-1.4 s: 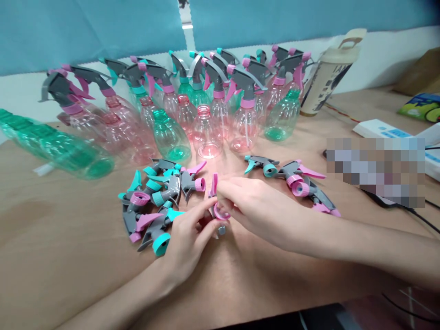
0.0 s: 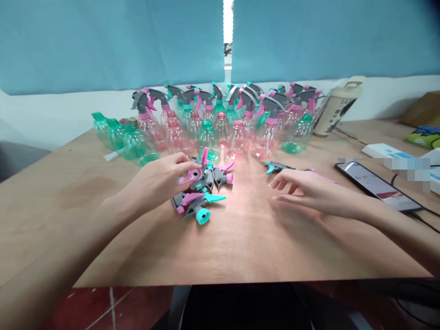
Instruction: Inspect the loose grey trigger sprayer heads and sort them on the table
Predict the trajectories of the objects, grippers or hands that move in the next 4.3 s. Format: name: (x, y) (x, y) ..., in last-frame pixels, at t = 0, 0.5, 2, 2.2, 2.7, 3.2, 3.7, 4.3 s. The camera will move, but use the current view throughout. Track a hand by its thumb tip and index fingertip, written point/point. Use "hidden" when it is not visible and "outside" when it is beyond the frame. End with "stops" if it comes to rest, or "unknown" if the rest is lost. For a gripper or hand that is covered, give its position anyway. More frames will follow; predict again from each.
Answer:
grey sprayer head with pink trigger: (194, 174) (209, 169) stops
grey sprayer head with teal trigger: (277, 168) (277, 168) (252, 209) (250, 210) (247, 206) (249, 204) (250, 207) (249, 208)
left hand: (193, 177)/(199, 170) (200, 183)/(207, 184) (250, 202)/(255, 183) (251, 203)/(256, 187) (250, 195)/(252, 185) (249, 192)/(252, 183) (249, 195)/(255, 183) (250, 196)/(254, 181)
right hand: (276, 196)/(275, 192) (286, 188)/(284, 183) (259, 206)/(257, 184) (258, 207)/(260, 186) (260, 209)/(266, 191) (255, 225)/(255, 191) (255, 213)/(254, 192) (255, 214)/(253, 189)

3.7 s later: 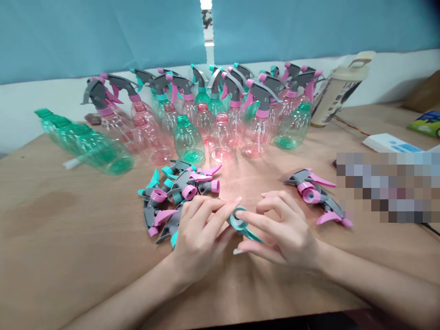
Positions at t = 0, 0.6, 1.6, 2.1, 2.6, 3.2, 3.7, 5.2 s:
grey sprayer head with teal trigger: (239, 222) (237, 223) (242, 229) (239, 223) (242, 227) (242, 228) (242, 228) (243, 232)
left hand: (234, 218)/(240, 204) (234, 219)/(239, 200) (232, 225)/(248, 203) (233, 221)/(244, 199) (237, 223)/(250, 201) (238, 223)/(253, 199) (237, 223)/(251, 199) (244, 228)/(251, 225)
right hand: (240, 245)/(239, 216) (240, 243)/(237, 213) (242, 247)/(238, 225) (241, 242)/(241, 216) (245, 229)/(245, 217) (245, 231)/(245, 214) (245, 235)/(245, 213) (250, 238)/(244, 222)

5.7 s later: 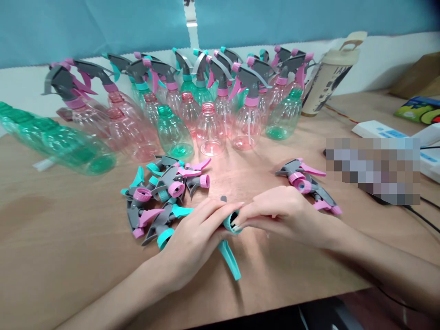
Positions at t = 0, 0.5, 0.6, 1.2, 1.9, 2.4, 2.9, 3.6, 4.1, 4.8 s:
grey sprayer head with teal trigger: (230, 229) (223, 221) (224, 222) (235, 234) (236, 234) (235, 233) (234, 236) (232, 235) (230, 230) (229, 231)
small white gasket: (235, 222) (246, 200) (245, 196) (247, 187) (236, 222) (235, 222) (236, 223) (233, 223) (230, 218) (228, 218)
left hand: (231, 225)/(244, 211) (220, 216)/(233, 201) (220, 217)/(232, 201) (235, 231)/(242, 214) (236, 231)/(241, 210) (234, 230)/(241, 209) (231, 231)/(242, 205) (233, 230)/(239, 215) (231, 227)/(237, 218) (229, 225)/(237, 211)
right hand: (243, 229)/(236, 231) (247, 205)/(248, 205) (246, 204)/(249, 203) (250, 183)/(241, 180) (239, 233)/(249, 212) (247, 212)/(247, 206) (251, 216)/(241, 214) (252, 206)/(234, 213) (240, 212)/(226, 204) (239, 211)/(225, 209)

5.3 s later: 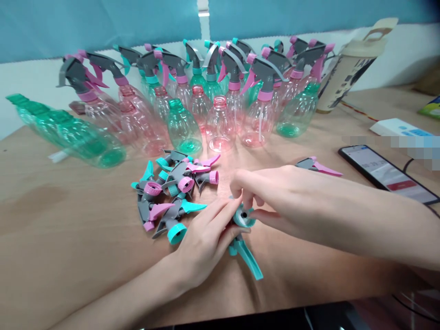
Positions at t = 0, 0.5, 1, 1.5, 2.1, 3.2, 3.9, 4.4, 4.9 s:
grey sprayer head with teal trigger: (242, 227) (238, 225) (238, 226) (217, 201) (178, 170) stops
grey sprayer head with pink trigger: hidden hidden hidden hidden hidden hidden (333, 194) (328, 217) (349, 225)
small white gasket: (244, 215) (241, 211) (240, 213) (215, 202) hidden hidden hidden hidden hidden
left hand: (241, 222)/(250, 205) (237, 218)/(245, 194) (242, 220)/(246, 217) (222, 210)/(222, 193) (170, 188)/(166, 178) (194, 206)/(199, 190) (248, 215)/(248, 200) (280, 196)/(297, 188) (299, 196)/(325, 190)
right hand: (265, 206)/(263, 212) (250, 200)/(234, 189) (254, 208)/(250, 216) (255, 231)/(242, 218) (205, 205)/(204, 173) (187, 210)/(192, 167) (318, 205)/(314, 175) (315, 228)/(304, 205) (352, 229)/(326, 213)

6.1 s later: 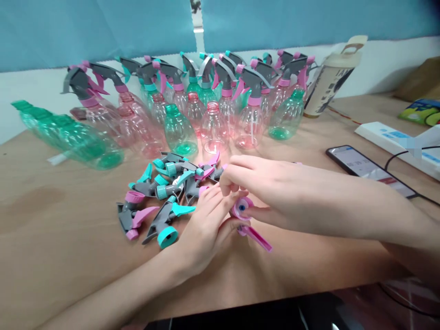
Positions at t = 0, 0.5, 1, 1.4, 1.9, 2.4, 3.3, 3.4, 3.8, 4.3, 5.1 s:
grey sprayer head with pink trigger: (243, 217) (241, 213) (243, 216) (241, 214) (244, 217) (243, 213) (234, 202) (232, 203) (221, 200) (233, 203) (234, 203)
small white gasket: (242, 207) (240, 205) (241, 207) (239, 206) (243, 209) (241, 205) hidden hidden hidden (243, 150) hidden
left hand: (243, 217)/(251, 190) (242, 213)/(247, 194) (241, 217)/(246, 199) (239, 214)/(243, 196) (248, 217)/(246, 202) (241, 213)/(242, 195) (226, 200)/(231, 195) (225, 199)/(229, 196) (226, 199)/(225, 200) (234, 202)/(233, 188) (235, 204)/(234, 187)
right hand: (258, 198)/(246, 207) (247, 210)/(227, 194) (248, 216)/(225, 198) (243, 215)/(225, 194) (248, 216)/(219, 193) (248, 217)/(219, 191) (247, 190)/(235, 194) (246, 191)/(231, 198) (240, 195)/(222, 203) (254, 155)/(247, 147) (244, 195)/(241, 192)

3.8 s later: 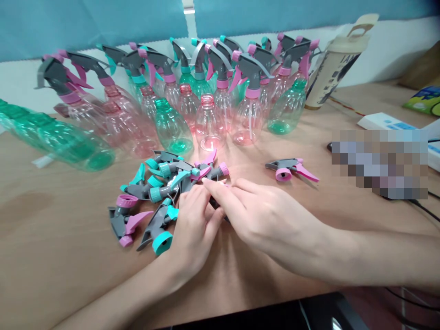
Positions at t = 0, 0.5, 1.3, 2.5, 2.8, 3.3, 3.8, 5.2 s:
grey sprayer head with pink trigger: (218, 205) (230, 207) (231, 206) (236, 214) (236, 213) (236, 214) (238, 217) (243, 220)
small white gasket: hidden (241, 150) hidden (235, 205) (235, 206) (235, 205) (237, 209) (241, 214)
left hand: (223, 204)/(223, 203) (232, 205)/(230, 190) (233, 207)/(232, 190) (237, 215)/(235, 196) (238, 216)/(236, 195) (238, 215)/(235, 199) (239, 217)/(238, 202) (239, 217)/(243, 203)
right hand: (238, 201)/(219, 209) (253, 155)/(245, 147) (243, 196)/(240, 193) (232, 200)/(233, 200) (245, 190)/(238, 188) (247, 198)/(232, 195) (249, 208)/(226, 194) (251, 198)/(247, 225)

